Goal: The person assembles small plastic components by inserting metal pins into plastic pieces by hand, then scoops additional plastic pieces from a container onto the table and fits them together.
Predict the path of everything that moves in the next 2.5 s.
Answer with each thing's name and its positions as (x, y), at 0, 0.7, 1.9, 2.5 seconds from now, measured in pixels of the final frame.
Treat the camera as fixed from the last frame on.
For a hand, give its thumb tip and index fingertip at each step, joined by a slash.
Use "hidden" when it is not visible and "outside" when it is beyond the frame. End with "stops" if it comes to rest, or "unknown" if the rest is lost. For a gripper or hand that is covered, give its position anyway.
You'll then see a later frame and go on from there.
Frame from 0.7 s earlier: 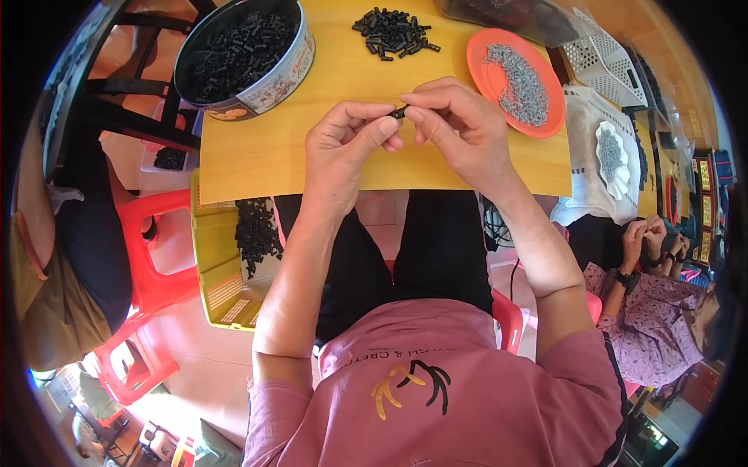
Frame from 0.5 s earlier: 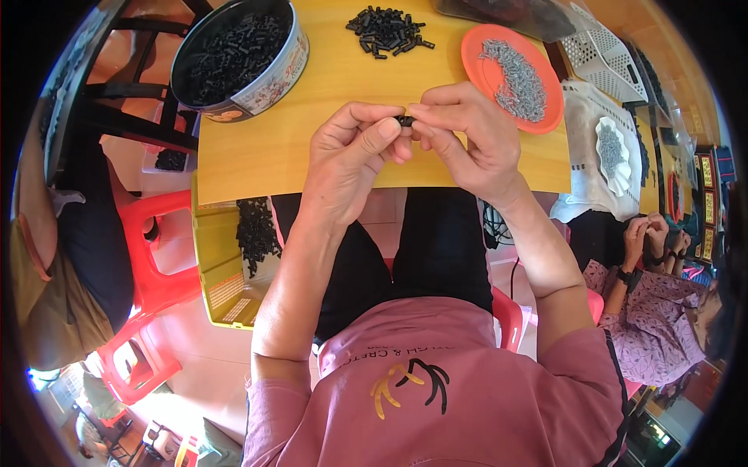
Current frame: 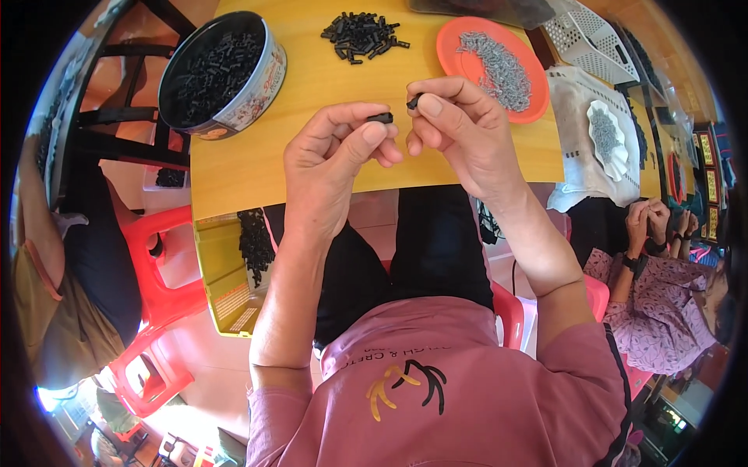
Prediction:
small black plastic sleeve piece: (380, 118) (402, 110) (408, 128) (422, 146)
small black plastic insert piece: (415, 102) (418, 105) (423, 121) (435, 141)
left hand: (378, 130)/(380, 111) (393, 121)/(403, 102) (406, 141)/(405, 122) (416, 159)/(416, 136)
right hand: (434, 104)/(414, 89) (431, 114)/(421, 94) (439, 120)/(418, 109) (443, 124)/(412, 146)

